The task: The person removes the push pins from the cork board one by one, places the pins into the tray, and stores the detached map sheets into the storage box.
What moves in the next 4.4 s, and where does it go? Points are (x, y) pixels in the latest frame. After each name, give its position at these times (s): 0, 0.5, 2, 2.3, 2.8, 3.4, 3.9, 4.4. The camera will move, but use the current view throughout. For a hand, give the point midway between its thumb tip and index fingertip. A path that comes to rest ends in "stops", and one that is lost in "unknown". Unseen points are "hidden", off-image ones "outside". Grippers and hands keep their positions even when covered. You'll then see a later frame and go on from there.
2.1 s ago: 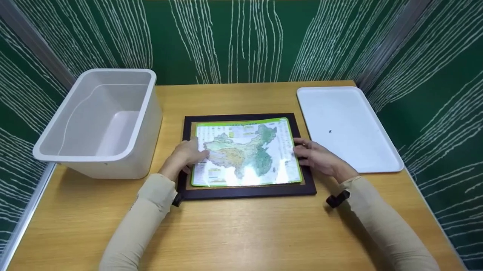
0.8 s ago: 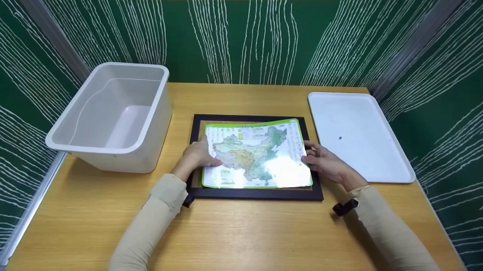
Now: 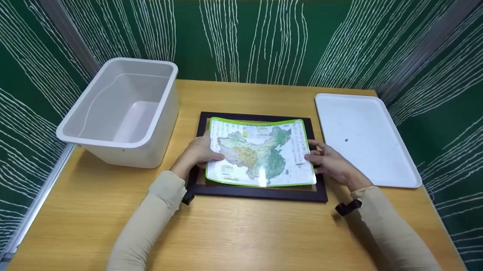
green-bordered map sheet: (259, 154) (258, 153) (254, 133) (246, 120) (221, 104) (192, 93) (179, 98) (173, 97)
left hand: (229, 142) (226, 141) (216, 117) (208, 106) (179, 96) (144, 92) (133, 101) (129, 102)
right hand: (315, 146) (313, 146) (316, 129) (313, 119) (294, 102) (266, 92) (250, 95) (243, 95)

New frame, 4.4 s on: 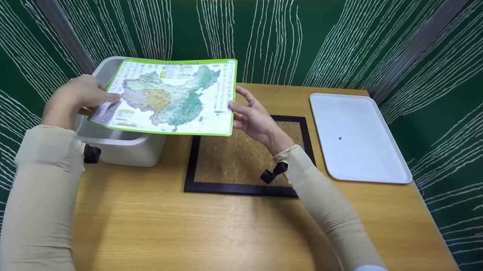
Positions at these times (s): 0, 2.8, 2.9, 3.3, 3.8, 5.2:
green-bordered map sheet: (171, 96) (164, 103) (164, 103) (159, 103) (153, 104) (147, 109)
left hand: (127, 100) (118, 106) (116, 104) (97, 99) (76, 118) (76, 114)
right hand: (240, 93) (225, 94) (225, 94) (218, 92) (207, 90) (178, 98)

